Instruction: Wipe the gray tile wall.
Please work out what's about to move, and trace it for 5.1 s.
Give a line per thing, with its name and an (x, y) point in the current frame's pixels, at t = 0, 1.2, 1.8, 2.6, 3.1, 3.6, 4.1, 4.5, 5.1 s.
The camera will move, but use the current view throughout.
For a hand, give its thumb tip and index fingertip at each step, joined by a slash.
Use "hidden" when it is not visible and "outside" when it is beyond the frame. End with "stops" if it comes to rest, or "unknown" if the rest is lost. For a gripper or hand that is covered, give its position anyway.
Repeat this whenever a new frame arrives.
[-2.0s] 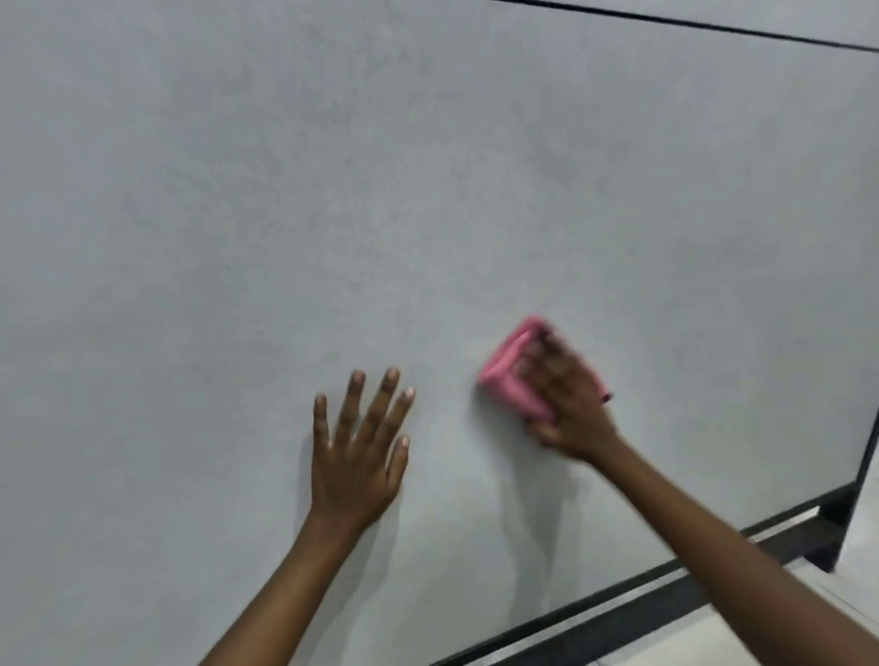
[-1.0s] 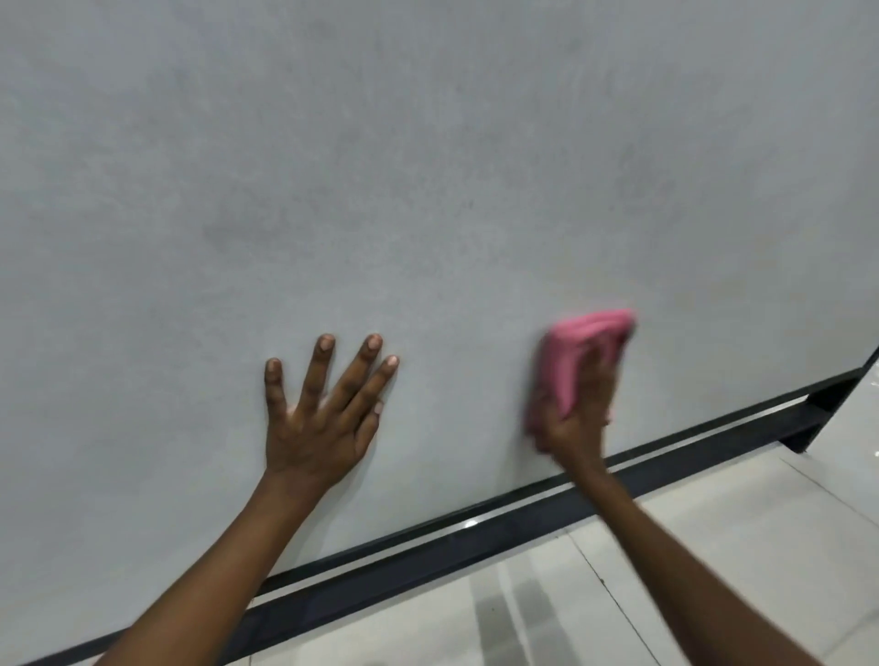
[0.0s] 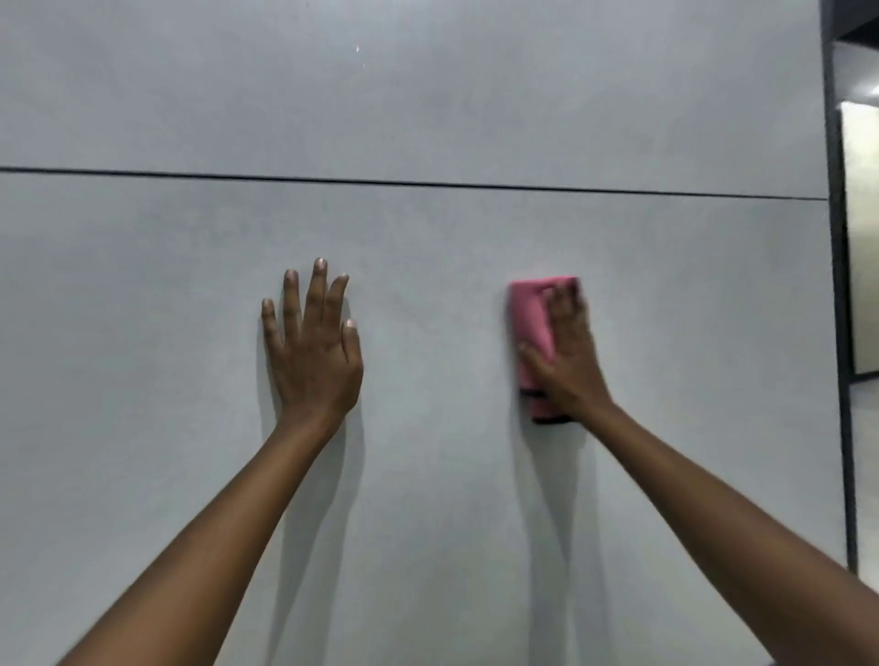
pink cloth with black trim: (547, 346) (467, 522) (511, 520) outside (630, 605) (611, 559) (699, 285) (543, 370) (600, 422)
left hand: (343, 323)/(334, 275) (376, 453)/(370, 400) (392, 563)/(388, 514) outside/(419, 624) outside/(467, 659) (469, 572)/(466, 524) (467, 337)/(456, 292) (476, 363)/(462, 321) (504, 411)/(491, 371)
right hand: (524, 343)/(549, 293) (463, 562)/(426, 523) (499, 538)/(482, 496) outside (597, 640)/(612, 590) (604, 597)/(577, 556) (682, 266)/(707, 235) (543, 416)/(504, 382) (584, 471)/(569, 423)

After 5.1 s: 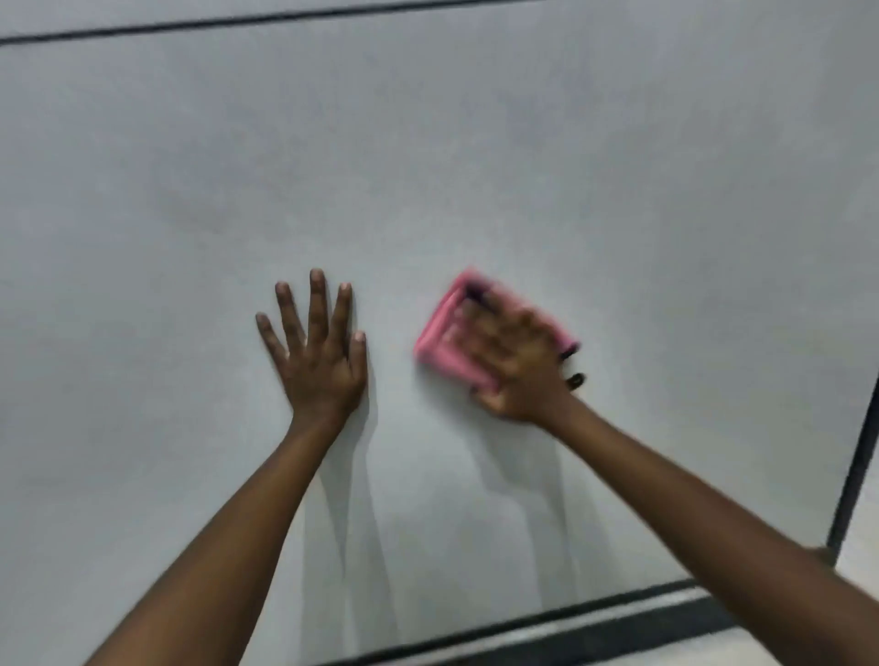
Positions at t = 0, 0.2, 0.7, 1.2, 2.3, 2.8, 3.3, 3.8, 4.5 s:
pink cloth with black trim: (489, 335) (468, 453) (522, 414) (623, 401) (577, 573) (541, 224) (812, 7) (674, 176) (671, 296)
left hand: (355, 324)/(337, 276) (381, 390)/(366, 342) (404, 445)/(395, 407) (413, 519)/(403, 488) (422, 532)/(415, 493) (419, 207)/(405, 156) (435, 198)/(416, 136) (487, 274)/(475, 222) (513, 399)/(505, 351)
right hand: (467, 388)/(442, 337) (475, 475)/(430, 443) (498, 440)/(492, 394) (587, 424)/(609, 374) (589, 587)/(532, 582) (526, 271)/(513, 199) outside (670, 196)/(675, 124) (649, 331)/(646, 270)

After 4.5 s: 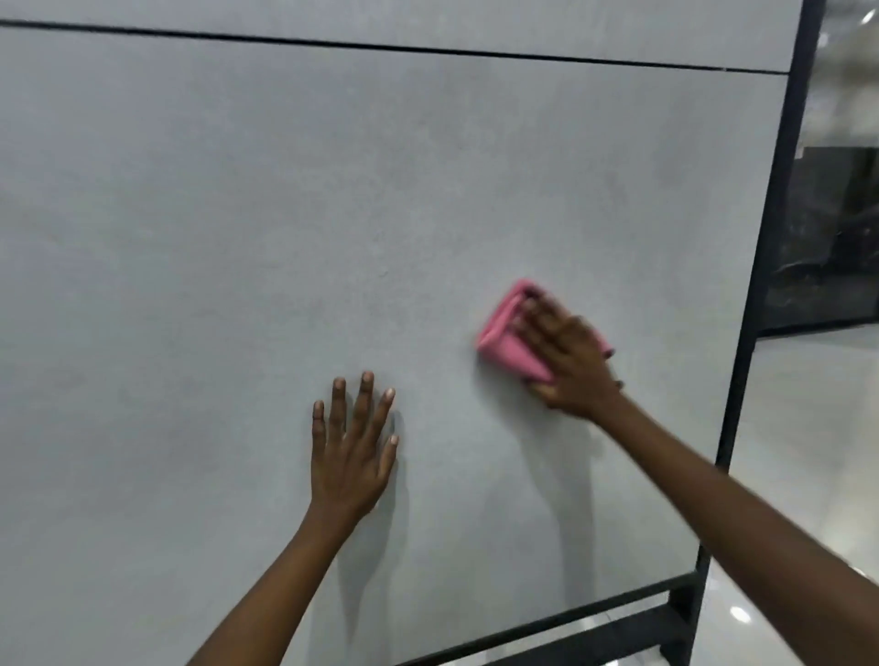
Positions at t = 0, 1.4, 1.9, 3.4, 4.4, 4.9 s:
pink cloth with black trim: (538, 336) (533, 501) (485, 644) (550, 232) (642, 254) (546, 437)
left hand: (389, 431)/(380, 382) (414, 532)/(407, 496) (426, 555)/(424, 521) (473, 198)/(460, 153) (462, 383)/(454, 341) (475, 416)/(468, 374)
right hand: (522, 368)/(515, 311) (521, 527)/(512, 478) (506, 658)/(457, 649) (532, 267)/(518, 209) (620, 271)/(623, 221) (541, 454)/(518, 419)

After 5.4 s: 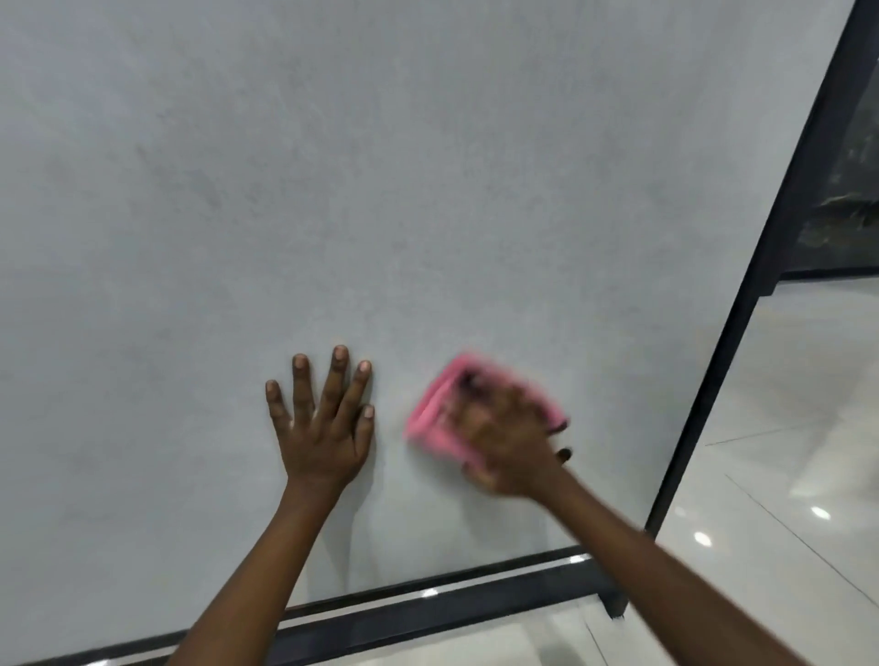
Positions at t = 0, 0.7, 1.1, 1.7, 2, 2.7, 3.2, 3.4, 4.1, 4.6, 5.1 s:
pink cloth with black trim: (481, 415) (482, 505) (601, 384) (834, 40) outside (646, 208) (773, 155) (569, 369) (564, 440) (579, 343) (733, 308)
left hand: (364, 401)/(355, 355) (409, 465)/(413, 427) (436, 395)/(434, 343) (502, 30)/outside (500, 32)/outside (524, 186)/(530, 108) (500, 268)/(500, 205) (500, 269)/(502, 205) (503, 345)/(511, 295) (471, 382)/(469, 335) (491, 415)/(502, 376)
right hand: (492, 410)/(488, 369) (469, 538)/(446, 510) (579, 398)/(566, 351) (811, 2)/outside outside (592, 267)/(602, 196) (740, 159)/(805, 77) (544, 404)/(524, 348) (548, 455)/(537, 412) (553, 366)/(558, 313) (691, 332)/(738, 274)

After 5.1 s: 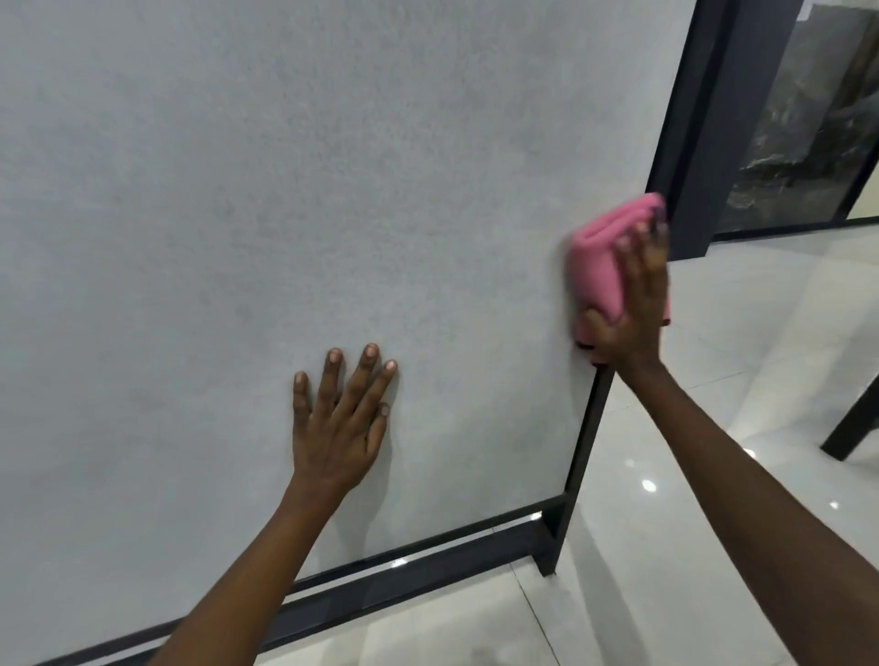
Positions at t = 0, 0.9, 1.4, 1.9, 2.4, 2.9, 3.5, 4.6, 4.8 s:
pink cloth with black trim: (618, 272) (415, 486) (548, 357) (553, 370) (534, 490) (460, 527) (548, 466) outside outside
left hand: (381, 398)/(384, 356) (333, 450)/(325, 411) (377, 462)/(386, 423) (367, 494)/(368, 463) (366, 492)/(366, 462) (366, 501)/(368, 472) (369, 495)/(376, 456) outside outside
right hand: (583, 299)/(620, 235) (409, 504)/(369, 484) (499, 390)/(531, 340) (526, 392)/(553, 340) (517, 483)/(569, 454) (442, 520)/(496, 504) (529, 459)/(583, 437) outside outside

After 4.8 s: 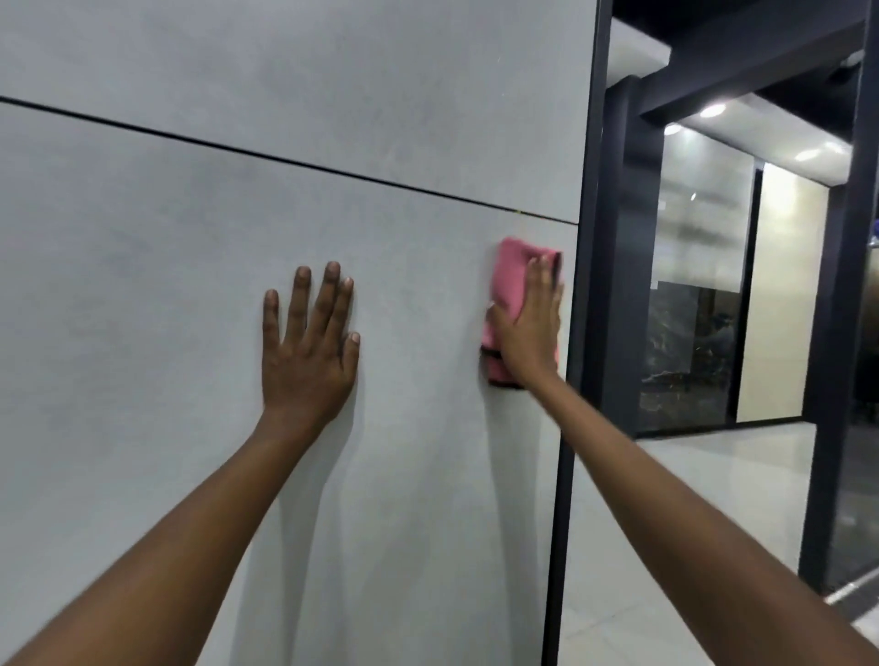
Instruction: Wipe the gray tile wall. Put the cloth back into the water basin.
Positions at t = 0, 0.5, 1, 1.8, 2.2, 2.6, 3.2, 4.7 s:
pink cloth with black trim: (522, 309) (428, 514) outside (452, 363) hidden hidden hidden hidden
left hand: (346, 346)/(335, 291) (334, 560)/(327, 511) outside (193, 337)/(190, 409) unknown
right hand: (481, 319)/(522, 269) (398, 541)/(427, 479) outside (269, 333)/(379, 338) unknown

